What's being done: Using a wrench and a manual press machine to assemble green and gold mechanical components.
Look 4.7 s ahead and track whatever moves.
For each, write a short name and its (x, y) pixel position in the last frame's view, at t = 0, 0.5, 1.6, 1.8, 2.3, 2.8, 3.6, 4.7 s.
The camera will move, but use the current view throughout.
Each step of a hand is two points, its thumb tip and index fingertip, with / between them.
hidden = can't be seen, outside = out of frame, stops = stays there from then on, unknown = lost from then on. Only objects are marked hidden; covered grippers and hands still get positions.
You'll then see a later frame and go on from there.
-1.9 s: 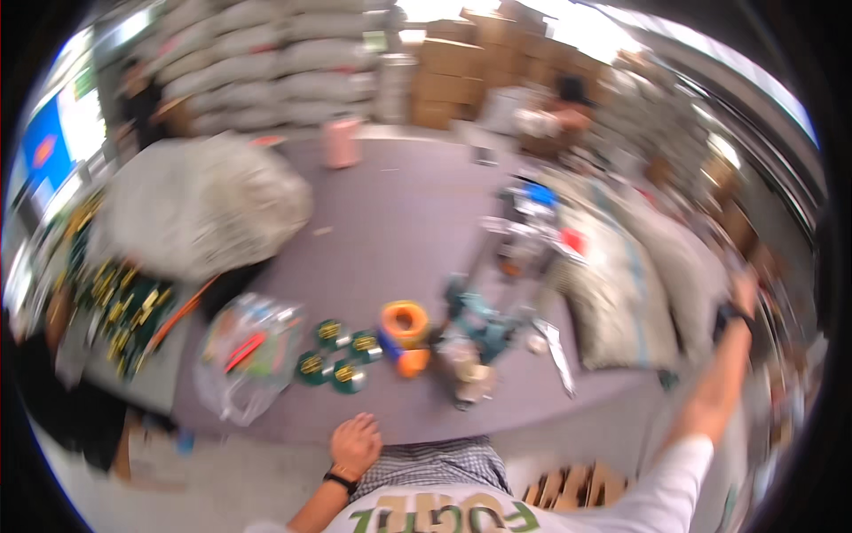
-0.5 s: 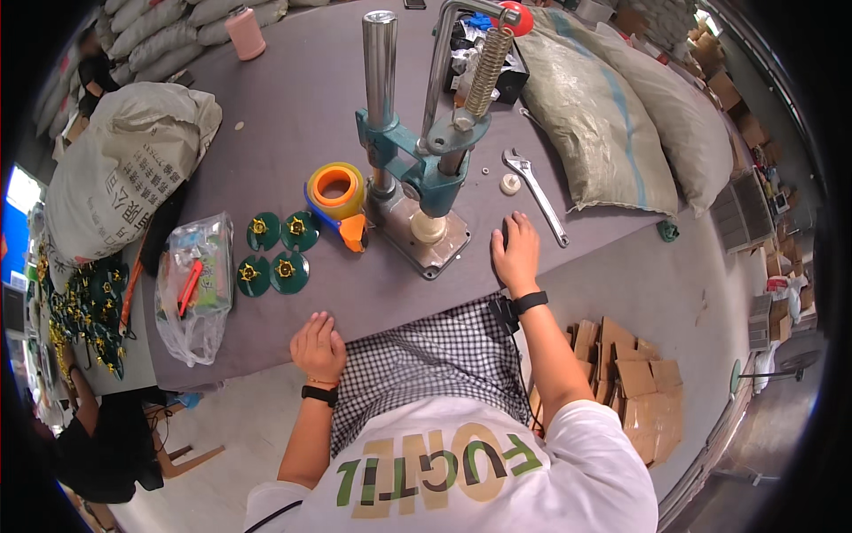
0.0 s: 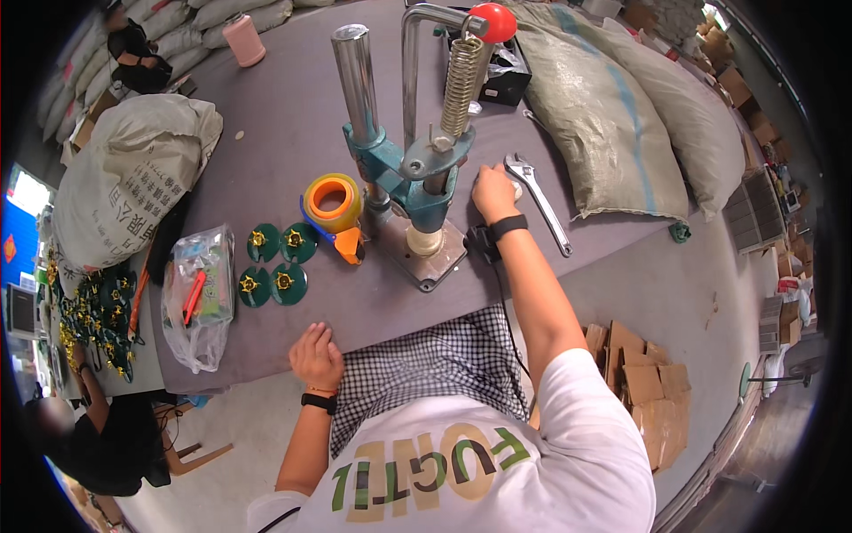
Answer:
small metal nut: (489, 185) (494, 193) (496, 204) (527, 189) hidden hidden hidden hidden
right hand: (481, 178)/(482, 171) (497, 195)/(491, 190) (498, 204)/(490, 198) (525, 193)/(522, 190) (503, 164)/(506, 172) (508, 65)/(497, 79) (446, 197)/(408, 199) (512, 244)/(526, 232)

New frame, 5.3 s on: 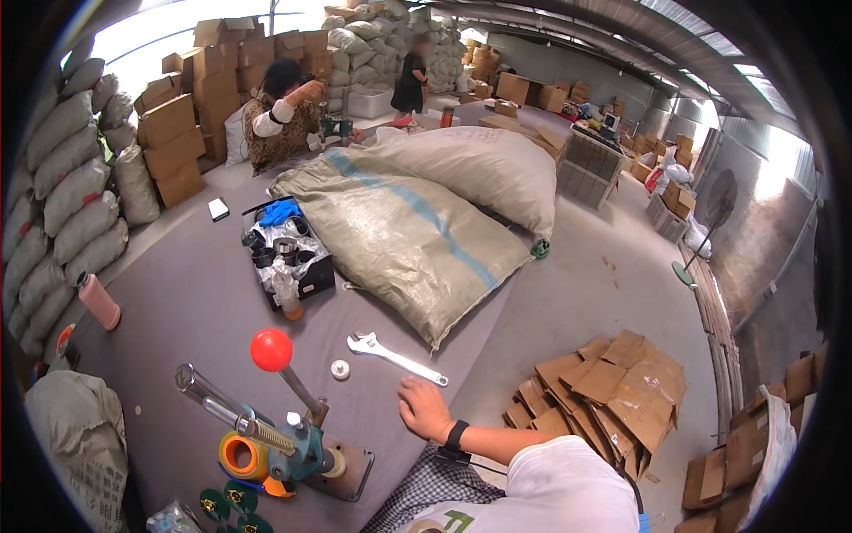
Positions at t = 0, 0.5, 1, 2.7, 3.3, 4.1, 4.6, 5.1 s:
left hand: outside outside outside outside outside outside outside/(295, 528) (273, 488)/(253, 454)

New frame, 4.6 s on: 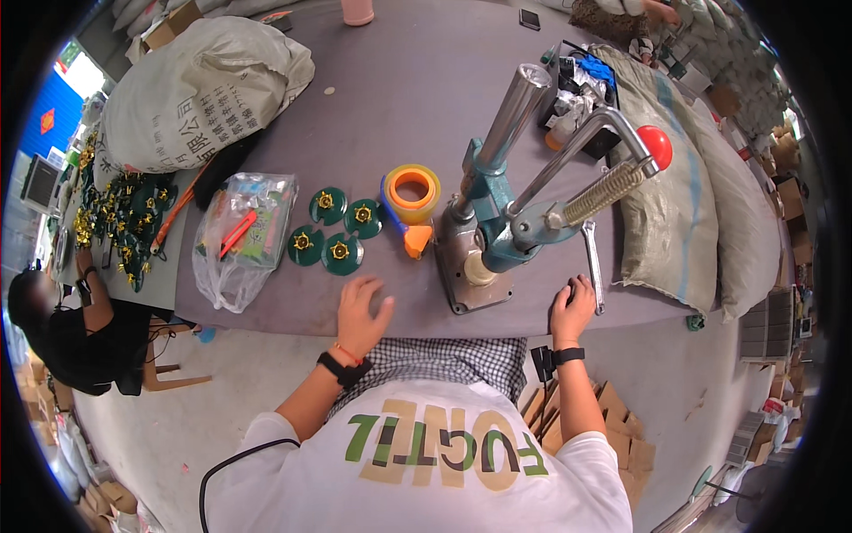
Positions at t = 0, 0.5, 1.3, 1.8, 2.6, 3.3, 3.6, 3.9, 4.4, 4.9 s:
teal manual press with red knob: (506, 224) (506, 224) (506, 224) (501, 225) (489, 225) (491, 223) (497, 230) (498, 221) (498, 221) (500, 241)
green disc with gold center: (342, 253) (342, 253) (342, 253) (342, 253) (342, 253) (342, 253) (342, 253) (338, 255) (330, 257) (470, 278)
green disc with gold center: (363, 217) (363, 217) (336, 181) (333, 187) stops
green disc with gold center: (328, 205) (328, 205) (299, 180) stops
green disc with gold center: (305, 245) (305, 245) (293, 214) (300, 222) stops
left hand: (386, 300)/(383, 284) (404, 238)/(424, 198) (352, 201)/(349, 181) (472, 294)/(456, 237) (490, 292)/(487, 262) (474, 320)/(478, 290) (467, 332)/(474, 301) (331, 247)/(314, 231) (339, 264)/(332, 238) (467, 280)/(458, 232)
right hand: (569, 290)/(576, 281) (567, 294)/(571, 287) (575, 290)/(578, 282) (575, 290)/(578, 282) (574, 292)/(576, 286) (573, 292)/(575, 286) (577, 293)/(580, 287) (581, 293)/(583, 288) (631, 228)/(619, 206) (664, 172)/(612, 183)

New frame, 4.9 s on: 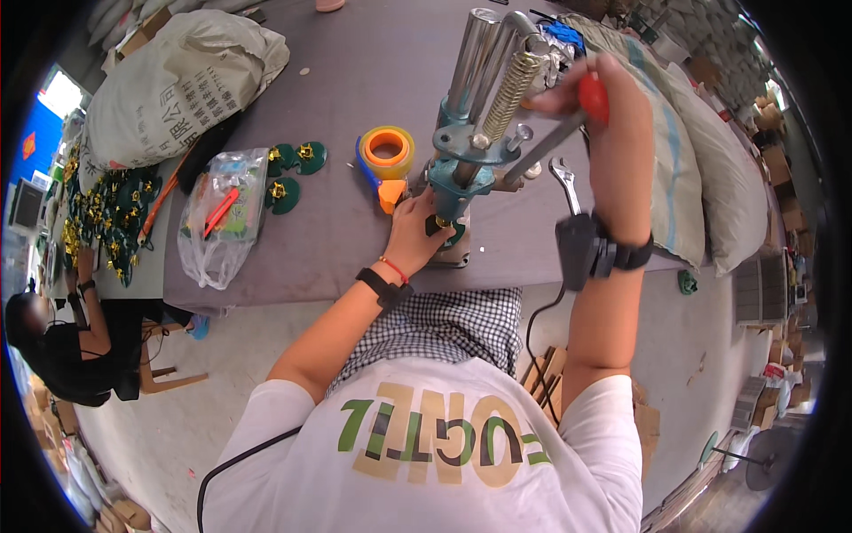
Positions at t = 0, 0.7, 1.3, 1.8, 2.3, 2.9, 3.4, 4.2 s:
teal manual press with red knob: (465, 157) (469, 171) (479, 173) (451, 156) (461, 157) (461, 157) (459, 152) (485, 195)
silver adjustable wrench: (570, 193) (570, 193) (570, 193) (570, 193) (570, 193) (568, 195) (561, 200) (573, 234)
green disc with gold center: (447, 231) (446, 232) (446, 231) (447, 229) (409, 245) (323, 233) (308, 238) (308, 238)
left hand: (445, 234)/(432, 186) (449, 238)/(434, 189) (448, 239)/(435, 187) (449, 235)/(441, 187) (420, 252)/(407, 207) (333, 239)/(316, 212) (481, 191)/(454, 157) (441, 227)/(455, 186)
right hand: (608, 73)/(563, 94) (481, 328)/(479, 315) (477, 310)/(470, 294) (577, 306)/(592, 244) (549, 199)/(556, 171) (573, 225)/(584, 218) (564, 226)/(572, 216) (567, 252)/(557, 243)

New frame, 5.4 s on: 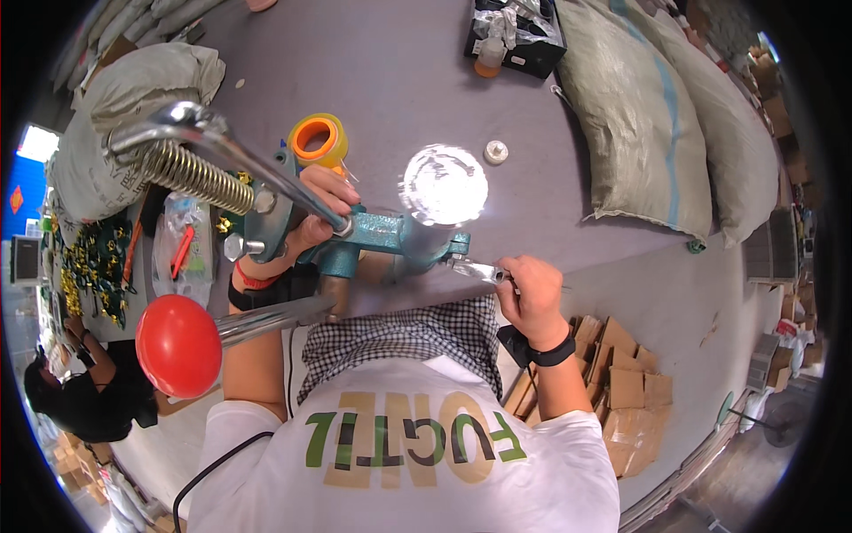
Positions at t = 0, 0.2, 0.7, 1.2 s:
silver adjustable wrench: (490, 273) (494, 270) (502, 258) (506, 252)
left hand: (329, 229)/(341, 208) (331, 229)/(341, 214) (341, 217)/(350, 204) (329, 220)/(342, 189)
right hand: (496, 278)/(500, 270) (499, 275)/(500, 266) (487, 269)/(507, 260) (499, 267)/(517, 263)

